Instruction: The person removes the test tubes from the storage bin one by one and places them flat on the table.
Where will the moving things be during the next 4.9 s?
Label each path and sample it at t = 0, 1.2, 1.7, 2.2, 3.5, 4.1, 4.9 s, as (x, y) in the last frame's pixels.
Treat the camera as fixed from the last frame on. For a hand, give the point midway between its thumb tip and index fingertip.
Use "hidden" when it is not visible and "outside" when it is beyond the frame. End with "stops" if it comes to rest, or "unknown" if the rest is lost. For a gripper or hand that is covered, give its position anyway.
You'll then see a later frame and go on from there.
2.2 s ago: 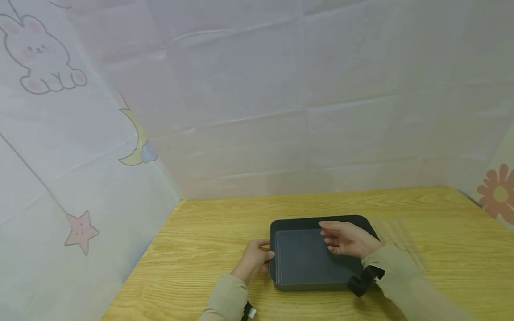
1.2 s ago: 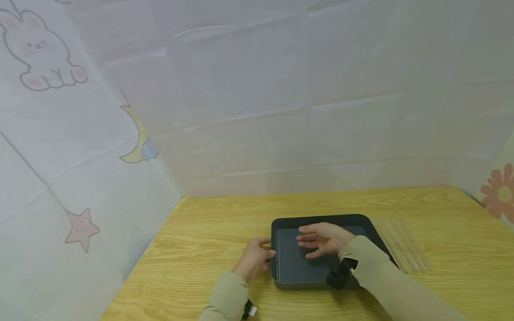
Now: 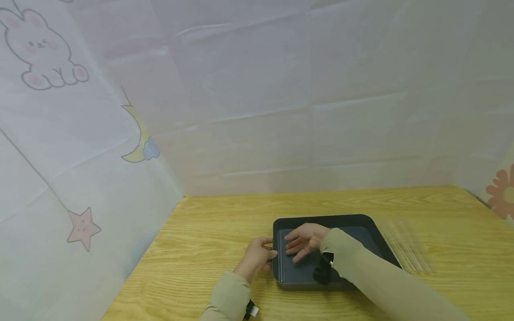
clear test tube: (282, 256) (283, 254) (296, 249) (307, 247) (335, 247) (349, 248) (368, 248)
right hand: (293, 240) (284, 242) (295, 234) (305, 230) (332, 228) (345, 229) (364, 225)

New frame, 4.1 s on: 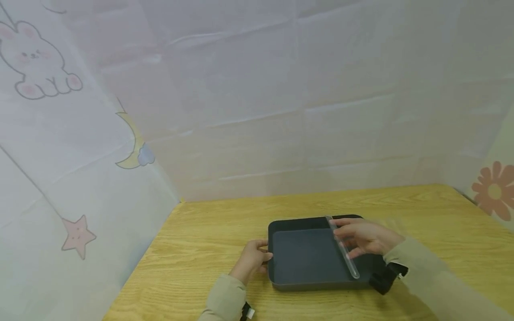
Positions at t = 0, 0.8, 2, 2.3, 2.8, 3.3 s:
clear test tube: (343, 248) (361, 246) (381, 244) (387, 244) (396, 244) (404, 247)
right hand: (339, 229) (356, 225) (378, 223) (385, 224) (389, 224) (397, 225)

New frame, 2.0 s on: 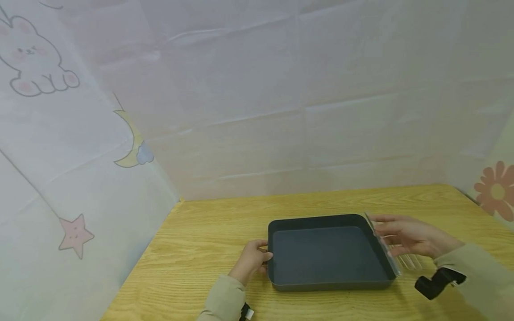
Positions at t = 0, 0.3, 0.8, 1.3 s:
clear test tube: (382, 244) (388, 245) (397, 245) (405, 248)
right hand: (380, 223) (386, 225) (391, 225) (398, 225)

